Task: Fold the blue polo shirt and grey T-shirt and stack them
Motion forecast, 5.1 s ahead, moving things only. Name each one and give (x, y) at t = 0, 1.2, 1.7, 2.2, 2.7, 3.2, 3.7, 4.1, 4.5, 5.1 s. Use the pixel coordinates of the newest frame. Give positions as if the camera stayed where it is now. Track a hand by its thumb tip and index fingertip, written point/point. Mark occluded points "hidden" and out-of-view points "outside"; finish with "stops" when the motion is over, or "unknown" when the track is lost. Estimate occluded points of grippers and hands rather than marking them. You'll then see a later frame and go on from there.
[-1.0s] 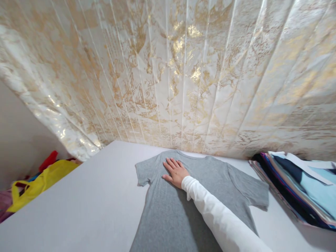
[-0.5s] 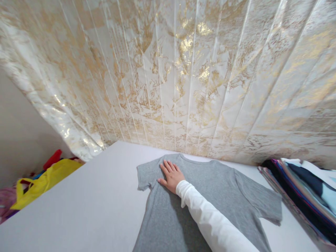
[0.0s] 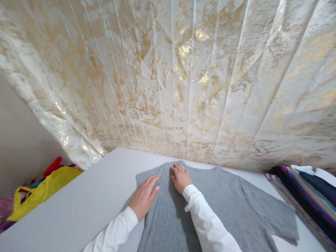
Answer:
grey T-shirt: (205, 217) (203, 214) (214, 221) (214, 219) (212, 213) (214, 218) (212, 219) (211, 221) (210, 233) (214, 227)
right hand: (174, 177)/(172, 168) (141, 175)/(143, 170) (192, 172)/(190, 172) (197, 181)/(198, 174) (203, 186)/(201, 177) (206, 192)/(201, 183) (206, 185)/(207, 182) (208, 184)/(208, 179) (212, 188)/(209, 181) (219, 185)/(212, 182)

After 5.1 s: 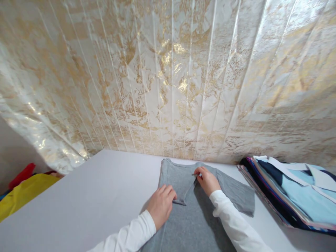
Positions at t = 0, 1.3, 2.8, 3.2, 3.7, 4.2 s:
grey T-shirt: (192, 211) (194, 221) outside outside outside outside
left hand: (169, 202)/(176, 201) (162, 182)/(168, 176) unknown
right hand: (199, 177)/(194, 176) (175, 207)/(168, 190) outside outside outside outside

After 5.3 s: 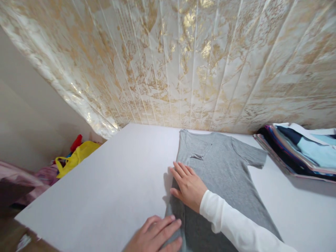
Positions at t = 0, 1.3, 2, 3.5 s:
grey T-shirt: (214, 182) (212, 170) (212, 166) (211, 166)
left hand: (173, 248)/(180, 242) (182, 213)/(182, 182) (181, 186)/(182, 168) (188, 203)/(184, 178)
right hand: (170, 190)/(170, 168) (194, 164)/(183, 160) (190, 165)/(183, 166) (172, 155)/(177, 143)

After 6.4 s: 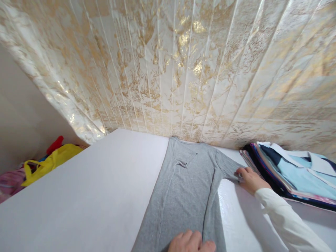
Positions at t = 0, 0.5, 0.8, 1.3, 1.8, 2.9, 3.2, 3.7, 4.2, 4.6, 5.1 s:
grey T-shirt: (189, 190) (185, 188) (183, 187) (185, 184) (185, 175) (185, 180) (185, 180) (186, 177) (186, 177) (187, 174) (191, 173)
right hand: (243, 180)/(236, 174) (205, 149)/(201, 148) (201, 146)/(193, 145) (211, 153)/(204, 146) (207, 146)/(201, 142) (199, 163)/(195, 158) (193, 165)/(187, 163) (211, 150)/(209, 150) (205, 145)/(206, 145) (203, 149)/(196, 144) (220, 149)/(220, 150)

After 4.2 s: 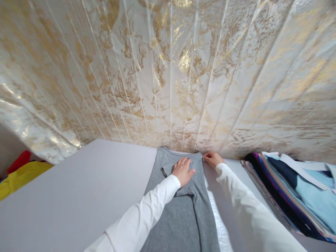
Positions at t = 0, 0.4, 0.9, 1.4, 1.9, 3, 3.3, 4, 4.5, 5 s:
grey T-shirt: (178, 202) (179, 199) (184, 201) (187, 204) (184, 202) (189, 196) (189, 195) (187, 194) (180, 190) (178, 205)
left hand: (193, 169)/(190, 160) (184, 162)/(181, 159) (187, 167)/(190, 161) (176, 186)/(174, 172) (189, 163)/(189, 157) (198, 156)/(195, 154) (200, 156)/(197, 154) (194, 162)/(190, 159) (161, 150)/(159, 148) (161, 157)/(163, 153)
right hand: (201, 156)/(202, 155) (198, 163)/(189, 156) (219, 165)/(219, 165) (209, 185)/(207, 179) (236, 189)/(231, 179) (229, 167)/(222, 165) (216, 162)/(215, 161) (214, 161)/(209, 160) (206, 166)/(202, 165) (219, 209)/(208, 211)

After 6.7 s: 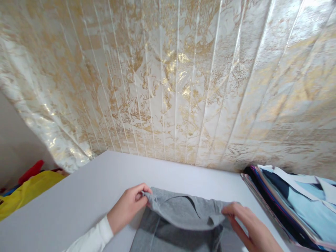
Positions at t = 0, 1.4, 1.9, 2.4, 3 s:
right hand: (227, 217)/(220, 214) outside/(235, 243) (218, 192)/(220, 183) (238, 186)/(236, 187) (193, 166)/(195, 166)

